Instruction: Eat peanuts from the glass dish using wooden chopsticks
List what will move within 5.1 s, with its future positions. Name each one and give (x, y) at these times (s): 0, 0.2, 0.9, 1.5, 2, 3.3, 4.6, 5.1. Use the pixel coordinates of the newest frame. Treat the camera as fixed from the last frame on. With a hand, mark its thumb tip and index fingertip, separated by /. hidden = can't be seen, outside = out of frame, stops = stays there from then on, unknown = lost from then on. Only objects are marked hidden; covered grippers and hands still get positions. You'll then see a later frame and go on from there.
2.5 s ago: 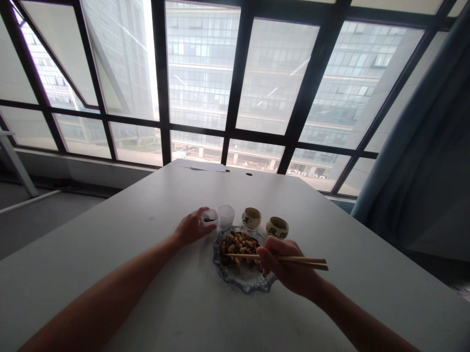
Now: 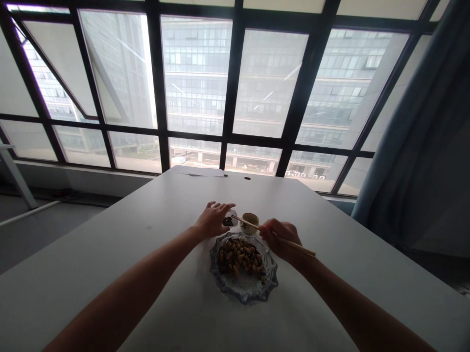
pair of wooden chopsticks: (269, 232) (265, 231) (279, 240) (292, 239) (289, 236) (287, 247) (289, 247) (298, 243)
left hand: (228, 229)/(235, 206) (232, 228)/(234, 206) (212, 229)/(207, 212) stops

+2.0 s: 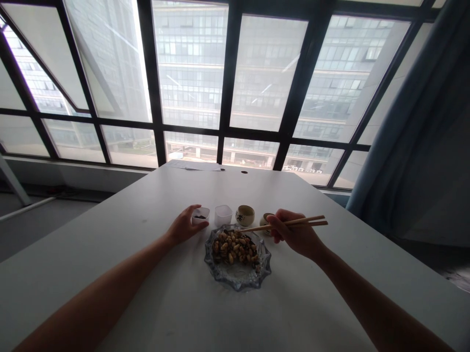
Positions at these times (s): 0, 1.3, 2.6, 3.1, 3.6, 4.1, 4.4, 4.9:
pair of wooden chopsticks: (283, 225) (280, 235) (282, 236) (291, 231) (291, 247) (292, 268) (293, 255) (300, 251)
left hand: (206, 222)/(202, 207) (207, 223)/(202, 207) (207, 223)/(202, 207) (207, 223)/(202, 207) (206, 223)/(202, 207) (208, 224)/(202, 206) (206, 219)/(196, 204) (253, 223)/(248, 207)
right hand: (268, 218)/(276, 231) (260, 230)/(271, 245) (260, 231)/(270, 245) (268, 222)/(277, 237) (291, 231)/(289, 245) (286, 250)/(282, 265) (295, 237)/(287, 252) (302, 235)/(293, 249)

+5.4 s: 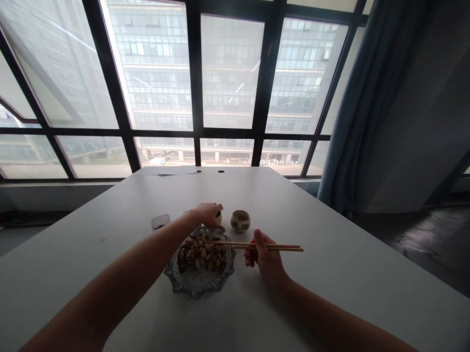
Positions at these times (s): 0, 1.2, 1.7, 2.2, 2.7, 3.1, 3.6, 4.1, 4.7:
pair of wooden chopsticks: (255, 246) (294, 214) (290, 219) (266, 247) (259, 252) (258, 253) (261, 237) (265, 229) (277, 220)
left hand: (222, 231)/(223, 211) (245, 233)/(244, 212) (247, 235)/(245, 213) (218, 213)/(217, 202) (159, 215)/(158, 212) (162, 219)/(162, 215) (165, 221)/(163, 216) (174, 215)/(170, 204) (222, 229)/(222, 210)
right hand: (256, 228)/(253, 244) (299, 199)/(293, 212) (281, 207)/(280, 222) (247, 235)/(253, 255) (238, 244)/(246, 260) (234, 243)/(244, 261) (250, 221)/(252, 241) (259, 211)/(260, 227) (276, 203)/(272, 218)

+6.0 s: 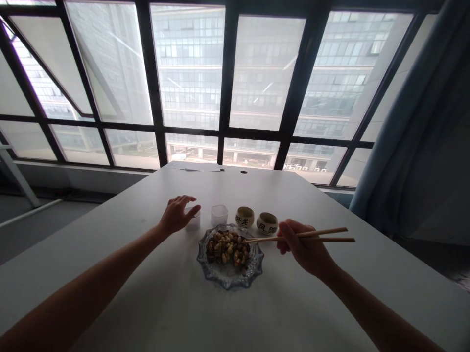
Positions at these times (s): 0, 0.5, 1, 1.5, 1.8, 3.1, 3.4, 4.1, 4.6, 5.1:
pair of wooden chopsticks: (297, 238) (283, 259) (285, 259) (279, 258) (289, 236) (288, 251) (290, 250) (289, 247) stops
left hand: (200, 206)/(196, 202) (197, 221)/(190, 207) stops
right hand: (277, 225)/(279, 244) (255, 252)/(271, 267) (259, 245)/(271, 262) (257, 247)/(266, 259) (279, 221)/(278, 235) (288, 234)/(280, 246) (290, 234)/(281, 245) (288, 228)/(284, 242) stops

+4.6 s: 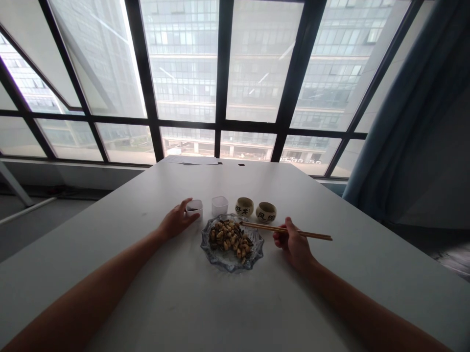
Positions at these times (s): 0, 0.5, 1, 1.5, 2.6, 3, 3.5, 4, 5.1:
pair of wooden chopsticks: (286, 231) (286, 230) (285, 230) (251, 201) (277, 210) (266, 224) (262, 229) (261, 231) (278, 206)
right hand: (286, 215)/(281, 228) (284, 213)/(282, 227) (284, 214)/(281, 227) (248, 187)/(247, 202) (261, 200)/(266, 216) (247, 218)/(254, 234) (241, 226)/(252, 240) (240, 228)/(250, 241) (273, 192)/(271, 208)

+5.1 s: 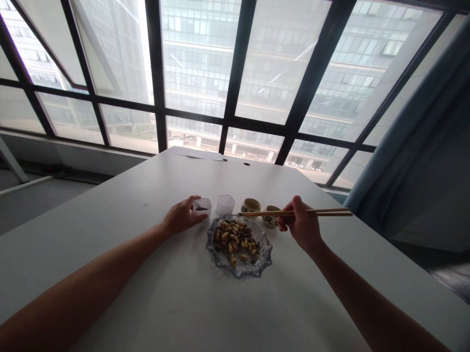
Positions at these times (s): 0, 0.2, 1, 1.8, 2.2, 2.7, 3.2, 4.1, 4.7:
pair of wooden chopsticks: (295, 213) (302, 229) (301, 223) (273, 207) (286, 217) (282, 234) (290, 223) (295, 224) (277, 235)
left hand: (205, 215)/(200, 198) (202, 213)/(198, 196) (221, 206)/(219, 189) (224, 209)/(232, 189) (224, 208)/(227, 189) (207, 201)/(201, 189) (203, 207)/(195, 193) stops
right hand: (292, 198)/(285, 215) (285, 214)/(280, 228) (285, 210)/(282, 225) (262, 196)/(260, 208) (275, 200)/(273, 220) (272, 216)/(272, 235) (279, 209)/(277, 226) (279, 212)/(284, 231) (267, 221)/(269, 237)

